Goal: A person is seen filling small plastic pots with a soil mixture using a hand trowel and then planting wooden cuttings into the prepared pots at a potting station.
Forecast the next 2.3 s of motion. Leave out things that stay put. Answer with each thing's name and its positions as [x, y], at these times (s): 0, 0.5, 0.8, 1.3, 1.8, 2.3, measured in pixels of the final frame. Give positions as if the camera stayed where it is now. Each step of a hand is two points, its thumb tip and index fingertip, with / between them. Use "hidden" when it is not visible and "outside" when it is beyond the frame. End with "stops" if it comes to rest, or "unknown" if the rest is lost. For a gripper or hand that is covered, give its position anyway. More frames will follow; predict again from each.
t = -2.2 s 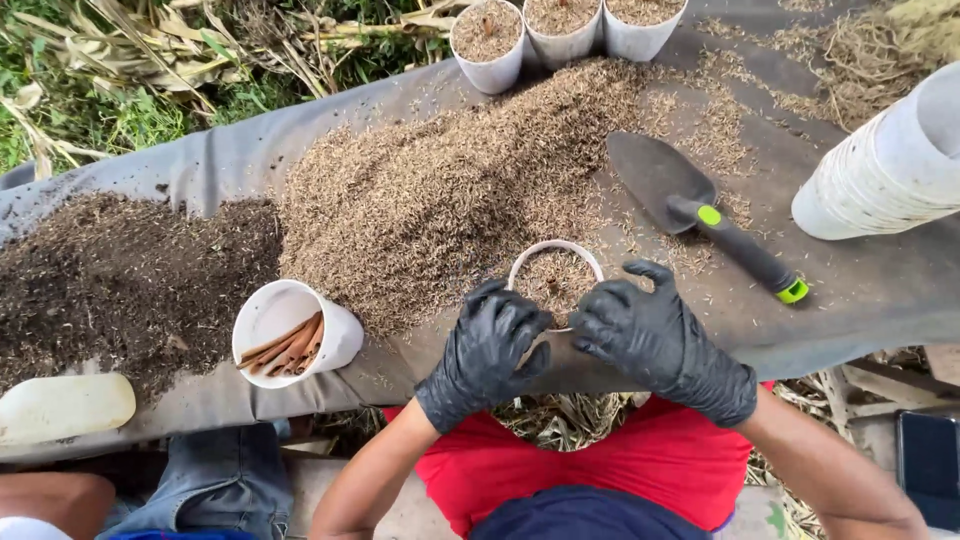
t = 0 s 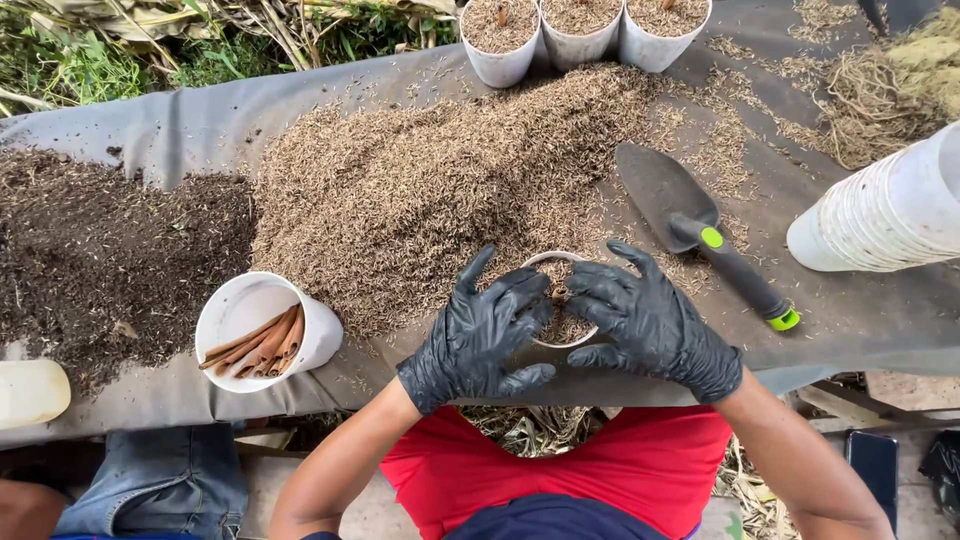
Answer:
black hand trowel with green accents: [702, 231] [702, 231] [702, 231] [699, 237] [697, 186] [659, 241]
left hand: [561, 323]/[554, 284] [559, 357]/[546, 306] [543, 367]/[539, 312] [524, 369]/[496, 315] [521, 373]/[495, 314] [520, 364]/[495, 306]
right hand: [572, 365]/[570, 305] [572, 351]/[564, 305] [603, 341]/[607, 300] [740, 284]/[745, 251] [715, 244]/[739, 228] [718, 288]/[697, 260]

